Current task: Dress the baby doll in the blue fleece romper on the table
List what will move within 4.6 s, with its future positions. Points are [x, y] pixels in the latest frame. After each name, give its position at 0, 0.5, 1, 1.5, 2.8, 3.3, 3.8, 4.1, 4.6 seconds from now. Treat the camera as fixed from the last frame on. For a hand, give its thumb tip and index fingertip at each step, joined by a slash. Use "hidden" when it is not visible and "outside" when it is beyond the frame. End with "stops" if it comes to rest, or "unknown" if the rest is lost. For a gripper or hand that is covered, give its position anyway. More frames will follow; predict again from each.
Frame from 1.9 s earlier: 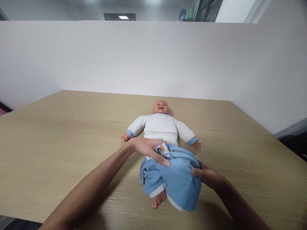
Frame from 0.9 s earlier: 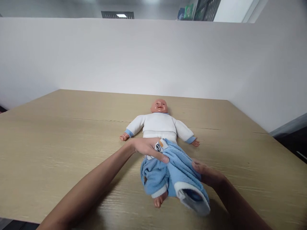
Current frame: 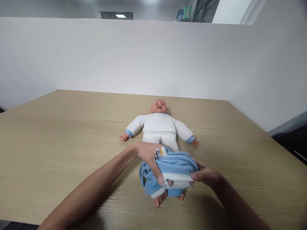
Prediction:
blue fleece romper: [170, 169] [172, 167] [173, 181] [173, 180] [178, 189] [173, 181] [169, 174] [165, 179] [162, 168]
left hand: [154, 190]/[168, 184] [167, 182]/[169, 173] [172, 188]/[180, 176] [162, 199]/[175, 186] [172, 195]/[175, 171] [169, 186]/[172, 167] [161, 179]/[161, 172] [152, 173]/[156, 161] [144, 159]/[142, 157]
right hand: [190, 178]/[173, 167] [181, 170]/[174, 158] [171, 187]/[171, 178] [186, 186]/[186, 172] [185, 199]/[186, 186] [178, 191]/[183, 174] [181, 183]/[181, 173] [182, 171]/[182, 170] [175, 147]/[175, 151]

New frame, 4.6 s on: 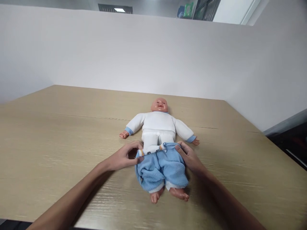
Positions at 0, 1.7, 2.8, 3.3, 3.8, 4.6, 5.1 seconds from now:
blue fleece romper: [162, 165] [155, 152] [156, 152] [154, 152] [154, 154] stops
left hand: [145, 157]/[142, 154] [140, 132]/[143, 133] [142, 126]/[141, 131] [140, 128]/[144, 129] [139, 133]/[142, 131] [140, 129]/[142, 130] [139, 135]/[141, 134]

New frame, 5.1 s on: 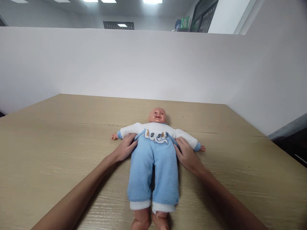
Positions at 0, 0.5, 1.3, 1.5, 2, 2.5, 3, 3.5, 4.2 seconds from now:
blue fleece romper: [154, 162] [156, 158] [157, 156] [157, 157] [158, 160] [158, 156] [157, 160] stops
left hand: [139, 141]/[142, 140] [142, 136]/[145, 132] [141, 137]/[143, 134] [141, 135]/[143, 134] [142, 139]/[143, 141] [142, 134]/[147, 134] [139, 131]/[146, 131] [140, 132]/[145, 134] [137, 132]/[138, 131]
right hand: [174, 145]/[173, 148] [177, 138]/[173, 135] [178, 137]/[174, 134] [176, 137]/[174, 137] [176, 150]/[177, 148] [178, 138]/[172, 138] [180, 136]/[174, 135] [181, 136]/[177, 137] [150, 116]/[150, 114]

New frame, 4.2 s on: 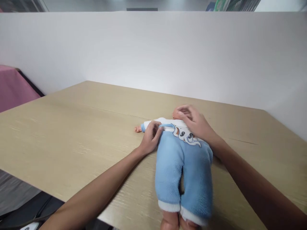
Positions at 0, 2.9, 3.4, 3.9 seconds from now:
left hand: [162, 128]/[162, 126] [168, 116]/[166, 119] [164, 124]/[164, 123] [163, 124]/[162, 126]
right hand: [180, 113]/[178, 110] [178, 121]/[180, 123] [178, 121]/[181, 123] [176, 128]/[180, 129]

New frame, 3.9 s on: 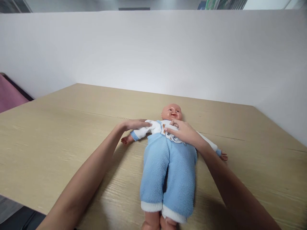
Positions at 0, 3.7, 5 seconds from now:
left hand: [152, 125]/[153, 126] [185, 128]/[185, 124] [152, 134]/[152, 137]
right hand: [166, 129]/[170, 129] [202, 140]/[195, 137] [192, 146]/[192, 151]

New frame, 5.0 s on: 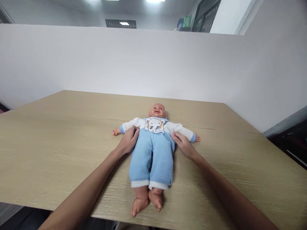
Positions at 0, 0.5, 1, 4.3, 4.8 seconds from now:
blue fleece romper: [153, 150] [155, 151] [156, 152] [129, 136] [136, 139]
left hand: [139, 130]/[140, 132] [141, 129]/[139, 133] [175, 130]/[175, 122] unknown
right hand: [172, 135]/[173, 140] [173, 134]/[174, 134] [187, 140]/[192, 134] [152, 134]/[152, 131] [171, 143]/[174, 144]

